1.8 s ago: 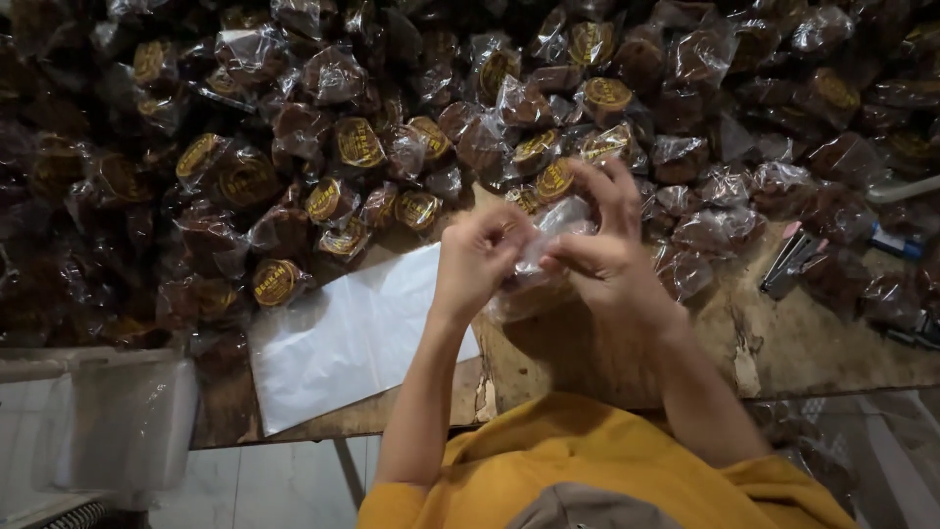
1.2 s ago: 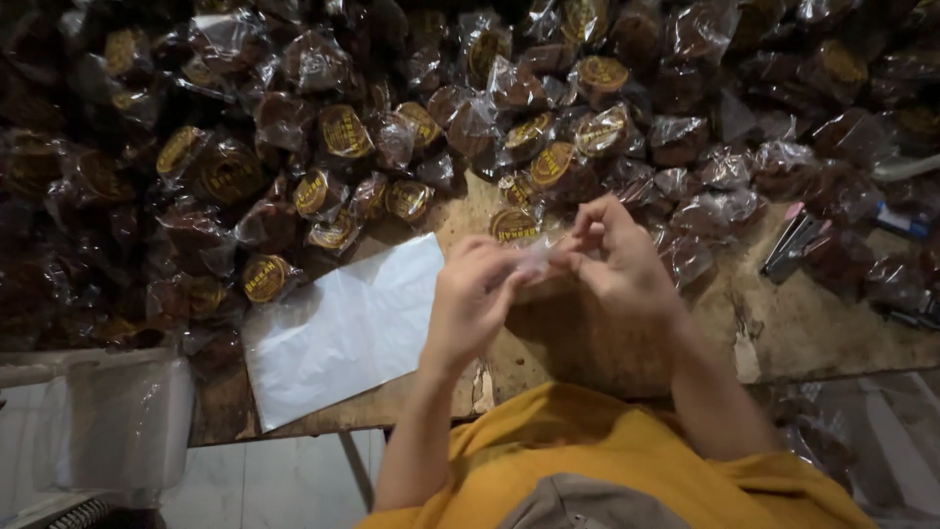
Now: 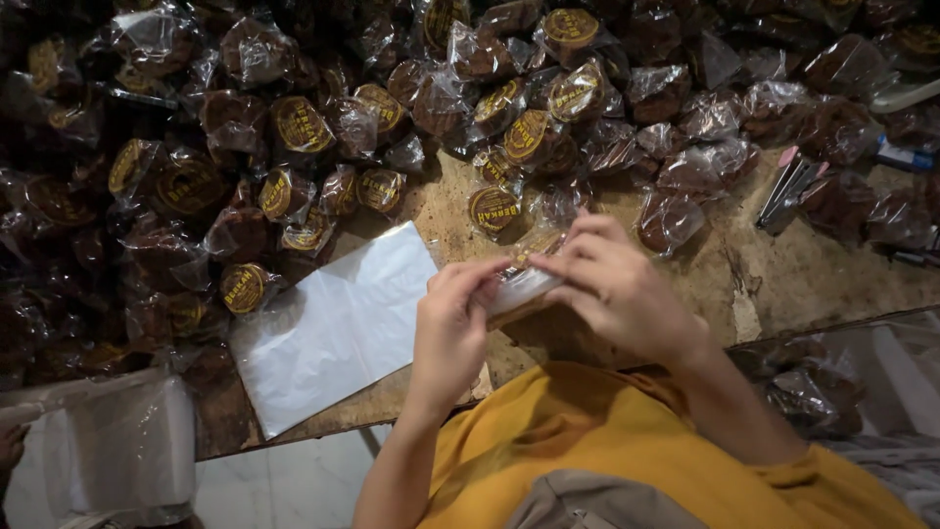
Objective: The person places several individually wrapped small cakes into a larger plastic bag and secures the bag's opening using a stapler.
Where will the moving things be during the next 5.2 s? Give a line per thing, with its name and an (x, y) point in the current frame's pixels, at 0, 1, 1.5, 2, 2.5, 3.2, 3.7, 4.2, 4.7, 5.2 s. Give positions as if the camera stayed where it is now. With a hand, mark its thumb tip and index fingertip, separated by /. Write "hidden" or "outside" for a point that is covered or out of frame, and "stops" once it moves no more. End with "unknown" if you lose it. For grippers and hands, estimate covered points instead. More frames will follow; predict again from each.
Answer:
clear plastic bag filled with cakes: (526, 276) (529, 259) (525, 280) (524, 309) (508, 295) (647, 345) hidden hidden hidden hidden
dark metal stapler with pink tips: (787, 190) (779, 154) (573, 286) (575, 271) (642, 298) (609, 277) stops
wrapped round brown cake with yellow label: hidden hidden hidden hidden hidden hidden (660, 98) (644, 90) (618, 278) (555, 327)
left hand: (504, 288)/(506, 262) (525, 285)/(510, 293) (531, 299)/(522, 308) (542, 342)/(488, 294) (517, 328)/(470, 307) (574, 408)/(549, 330) (433, 324)/(411, 303) (433, 300)/(417, 280) (372, 297)/(352, 313) (543, 310)/(544, 322)
right hand: (545, 293)/(540, 269) (794, 171)/(765, 138) (566, 304)/(550, 285) (595, 278)/(567, 269) (682, 301)/(613, 269) (679, 374)/(670, 287) (847, 236)/(849, 226) (615, 128)/(651, 88) (635, 277)/(646, 253) (571, 307)/(579, 300)

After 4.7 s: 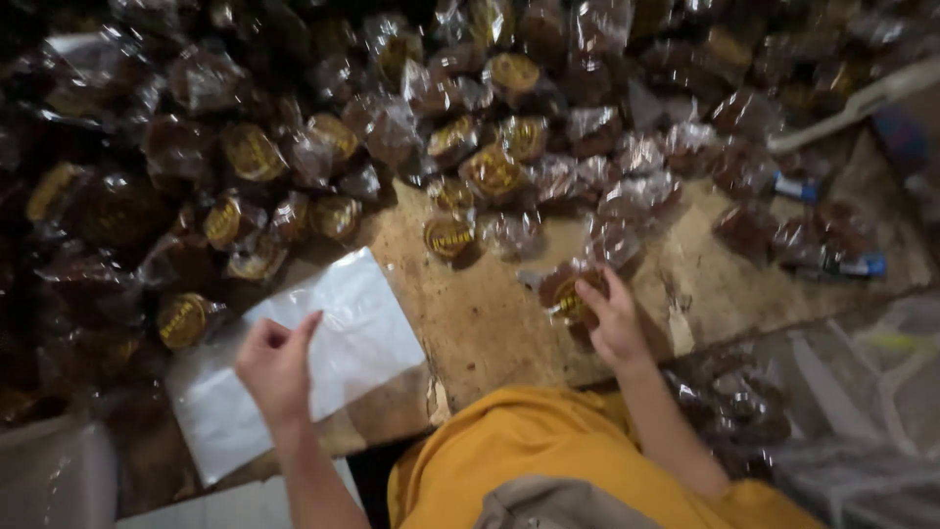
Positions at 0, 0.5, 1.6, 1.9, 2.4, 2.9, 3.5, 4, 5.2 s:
dark metal stapler with pink tips: (560, 290) (560, 290) (560, 290) (560, 290) (560, 290) (560, 290) (548, 282) (543, 349) hidden
wrapped round brown cake with yellow label: (570, 294) (512, 342) (498, 373) (496, 392) (491, 400) (503, 411) (514, 405) (511, 388) (553, 175)
left hand: (328, 318)/(306, 336) (500, 322)/(501, 334) (504, 354)/(494, 347) (503, 373)/(505, 378) (510, 399)/(489, 386) (511, 407)/(509, 403) (511, 410)/(501, 412) (508, 383)/(497, 389) (507, 250)/(483, 210)
right hand: (584, 290)/(593, 269) (526, 319)/(533, 312) (497, 381)/(493, 370) (497, 387)/(505, 380) (512, 397)/(497, 383) (512, 407)/(517, 405) (537, 310)/(540, 272) (541, 336)/(522, 345) (657, 194)/(662, 173)

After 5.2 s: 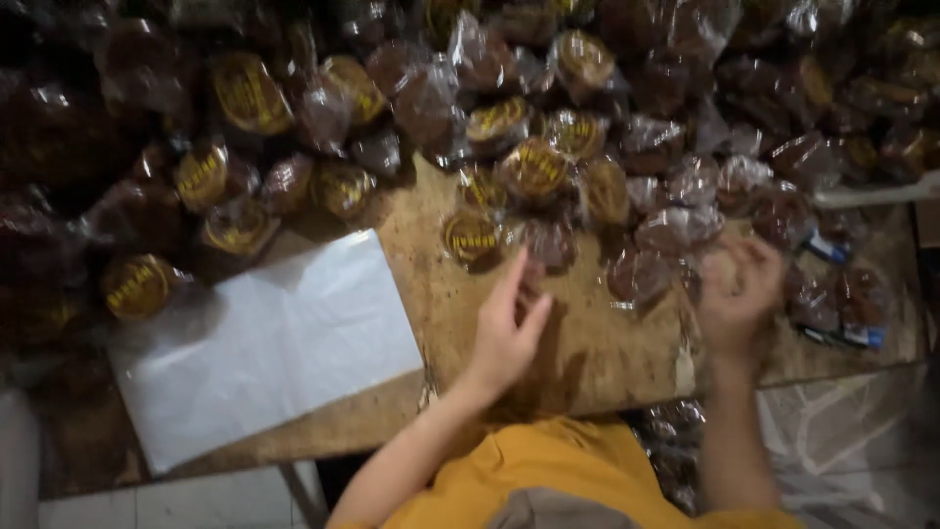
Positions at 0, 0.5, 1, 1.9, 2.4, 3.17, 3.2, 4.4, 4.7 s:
dark metal stapler with pink tips: hidden hidden hidden (742, 336) (742, 336) (742, 336) (742, 336) (669, 378) (596, 404)
wrapped round brown cake with yellow label: hidden hidden (616, 64) (534, 360) (527, 381) (538, 382) (539, 382) (553, 372) (556, 395)
left hand: (551, 301)/(527, 250) (551, 331)/(553, 304) (545, 314)/(524, 282) (533, 362)/(544, 368) (550, 375)/(547, 376) (550, 392)/(526, 372) (550, 391)/(522, 371) (547, 389)/(548, 384) (559, 403)/(560, 401)
right hand: (710, 255)/(721, 234) outside (596, 39)/(605, 47) (555, 359)/(559, 354) (542, 378)/(540, 401) (555, 376)/(578, 366) (553, 377)/(570, 370) (707, 373)/(665, 349) (563, 382)/(570, 390)

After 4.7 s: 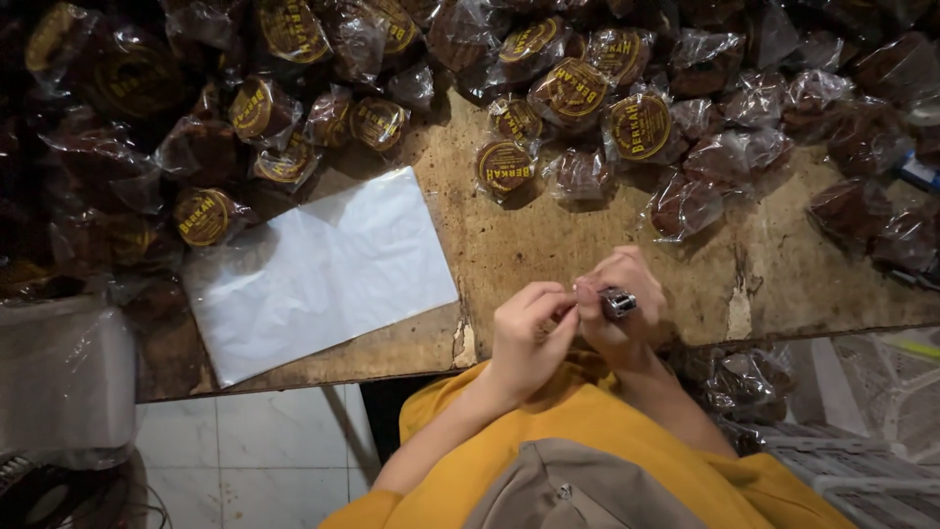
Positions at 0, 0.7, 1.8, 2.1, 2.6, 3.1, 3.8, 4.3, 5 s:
dark metal stapler with pink tips: (613, 300) (785, 237) (792, 248) stops
wrapped round brown cake with yellow label: (577, 316) (612, 238) (611, 243) (599, 254) hidden hidden (568, 105) stops
wrapped round brown cake with yellow label: (570, 93) (570, 93) (570, 93) (570, 93) (555, 113) (563, 126) (528, 263) (539, 265) (533, 300)
large clear plastic bag: hidden hidden (322, 287) (335, 277) (315, 278) (192, 289) (339, 227) (352, 264) (382, 279)
left hand: (576, 306)/(577, 303) (464, 270)/(426, 234) (397, 276)/(394, 286) (408, 276)/(396, 281) (360, 281)/(347, 286) (159, 279)/(163, 258) (462, 259)/(451, 233) (466, 270)/(465, 249) (483, 284)/(491, 281)
right hand: (580, 281)/(588, 294) (756, 225)/(793, 200) (587, 246)/(631, 216) (576, 259)/(609, 226) (537, 121)/(567, 85) (540, 149)/(567, 110) (536, 263)/(556, 245) (546, 295)/(539, 259) (539, 280)/(487, 246)

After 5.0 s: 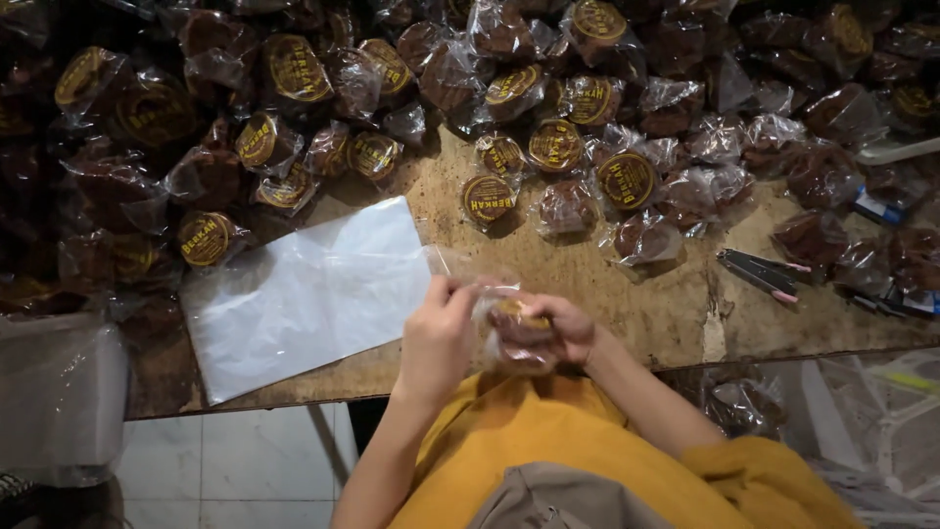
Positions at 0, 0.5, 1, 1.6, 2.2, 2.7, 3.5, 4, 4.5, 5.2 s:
wrapped round brown cake with yellow label: (521, 323) (497, 278) (481, 274) (453, 274) (452, 275) (448, 279) (440, 268) (445, 270) (444, 272) hidden
wrapped round brown cake with yellow label: (488, 200) (488, 200) (488, 200) (488, 200) (559, 209) (558, 221) (621, 259) (602, 332) (562, 302) (499, 255)
large clear plastic bag: (379, 301) (406, 249) (423, 248) (437, 239) (438, 249) (438, 236) (452, 230) (446, 236) (445, 233) (448, 229)
left hand: (474, 308)/(482, 305) (522, 312)/(527, 313) (504, 323)/(514, 297) (523, 332)/(487, 263) (556, 344)/(491, 257) (502, 325)/(516, 264) (495, 319)/(522, 270) (504, 316)/(529, 268) (533, 285)/(532, 224) (502, 271)/(483, 227)
right hand: (527, 304)/(479, 272) (513, 295)/(517, 270) (509, 262)/(516, 235) (538, 280)/(528, 283) (545, 241)/(563, 204) (546, 258)/(558, 217) (600, 270)/(632, 235) (605, 336)/(582, 296) (504, 276)/(527, 232) (512, 274)/(535, 225)

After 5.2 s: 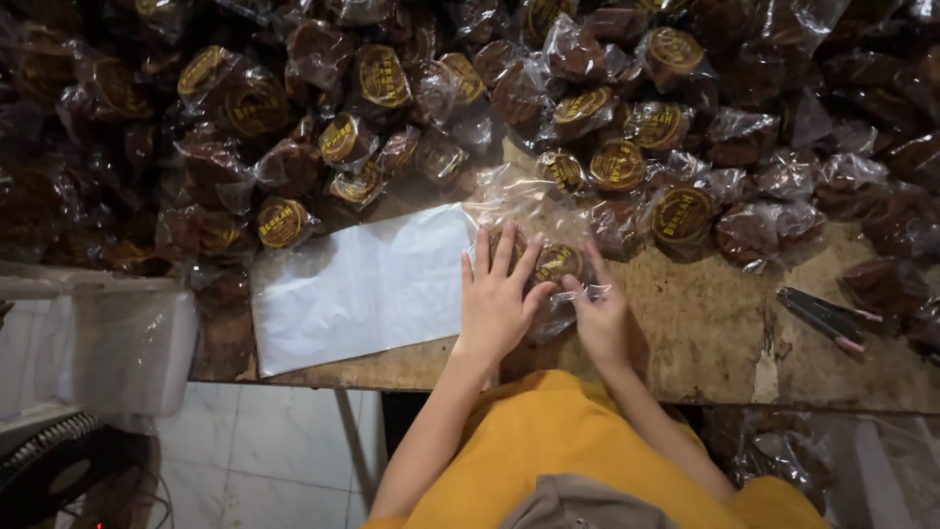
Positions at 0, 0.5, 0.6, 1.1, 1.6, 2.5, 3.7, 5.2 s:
wrapped round brown cake with yellow label: (681, 216) (681, 216) (681, 216) (681, 216) (681, 216) (675, 233) (599, 345) (542, 256)
wrapped round brown cake with yellow label: (555, 264) (559, 238) (568, 233) (557, 229) (537, 206) stops
large clear plastic bag: (507, 235) (509, 222) (516, 219) (509, 221) (508, 214) (516, 220) (518, 250) (537, 283)
left hand: (554, 282)/(540, 237) (555, 260)/(538, 221) (552, 246)/(550, 208) (559, 253)/(563, 217) (558, 253)/(561, 214) (587, 307)/(606, 289) (558, 322)/(576, 295) (626, 442)/(671, 425)
right hand: (562, 286)/(591, 241) (548, 282)/(586, 232) (560, 297)/(589, 233) (582, 281)/(589, 254) (554, 258)/(552, 240) (652, 251)/(684, 198) (613, 324)/(595, 316) (558, 281)/(557, 255)

